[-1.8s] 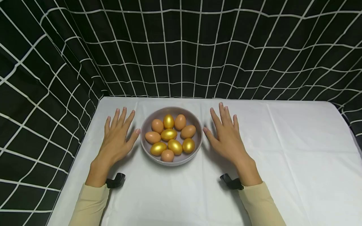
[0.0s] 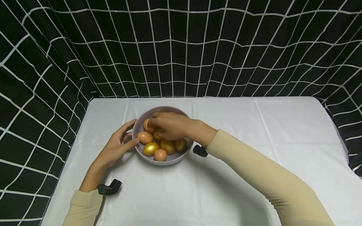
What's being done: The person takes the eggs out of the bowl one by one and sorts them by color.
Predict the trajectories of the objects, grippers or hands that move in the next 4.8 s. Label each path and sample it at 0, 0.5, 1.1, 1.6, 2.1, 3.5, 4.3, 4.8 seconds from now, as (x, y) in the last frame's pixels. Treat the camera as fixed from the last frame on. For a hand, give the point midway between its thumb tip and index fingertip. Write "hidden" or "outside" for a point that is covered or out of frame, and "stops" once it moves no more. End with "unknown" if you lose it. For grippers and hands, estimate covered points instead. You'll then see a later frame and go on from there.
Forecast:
golden egg: (158, 135) (158, 135) (159, 136) (158, 135) (163, 124) (202, 118) (207, 121) (207, 122)
right hand: (164, 131) (163, 133) (166, 136) (167, 134) (171, 124) (207, 116) (210, 118) (210, 119)

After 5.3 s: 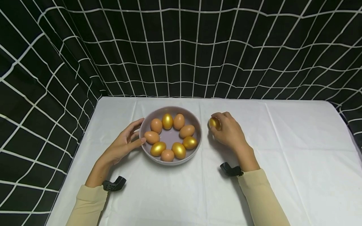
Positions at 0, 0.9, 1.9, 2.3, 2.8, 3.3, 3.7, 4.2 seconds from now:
right hand: (217, 121) (213, 117) (185, 117) (177, 120) (177, 125) stops

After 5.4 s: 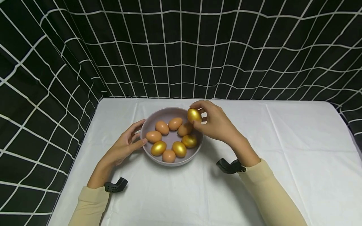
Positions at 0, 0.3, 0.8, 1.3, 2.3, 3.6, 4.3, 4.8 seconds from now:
golden egg: (194, 116) (207, 116) (218, 119) (226, 120) (226, 124) stops
right hand: (199, 116) (212, 115) (221, 118) (229, 118) (229, 122) (229, 118) (204, 117) (190, 131)

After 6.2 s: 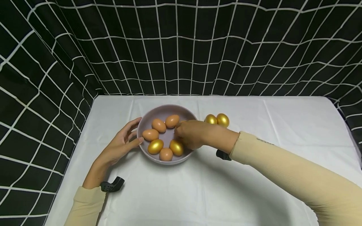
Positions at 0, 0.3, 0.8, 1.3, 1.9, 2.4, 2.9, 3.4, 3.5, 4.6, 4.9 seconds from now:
golden egg: hidden hidden (185, 137) (183, 135) (195, 119) (213, 116) (230, 114) (236, 116) (236, 117) (235, 120) (235, 120)
right hand: (189, 140) (189, 140) (194, 138) (189, 135) (200, 120) (218, 116) (232, 113) (237, 115) (238, 116) stops

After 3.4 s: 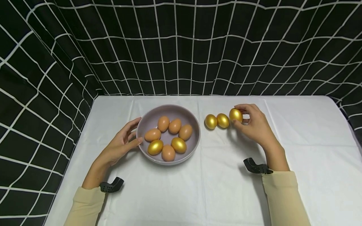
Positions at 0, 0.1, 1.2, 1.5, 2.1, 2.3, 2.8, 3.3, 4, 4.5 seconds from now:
right hand: (238, 115) (238, 116) (236, 118) (236, 118) (236, 114) (228, 114) (201, 120) (184, 137) (183, 145) (188, 145)

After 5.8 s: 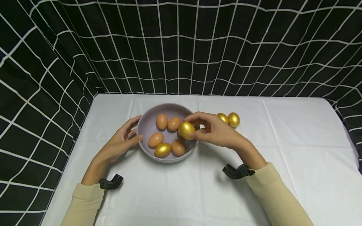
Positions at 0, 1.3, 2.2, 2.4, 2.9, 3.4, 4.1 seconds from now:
golden egg: (187, 131) (231, 112) (247, 114) (248, 116) (246, 119) stops
right hand: (195, 128) (234, 109) (248, 111) (249, 113) (247, 116) stops

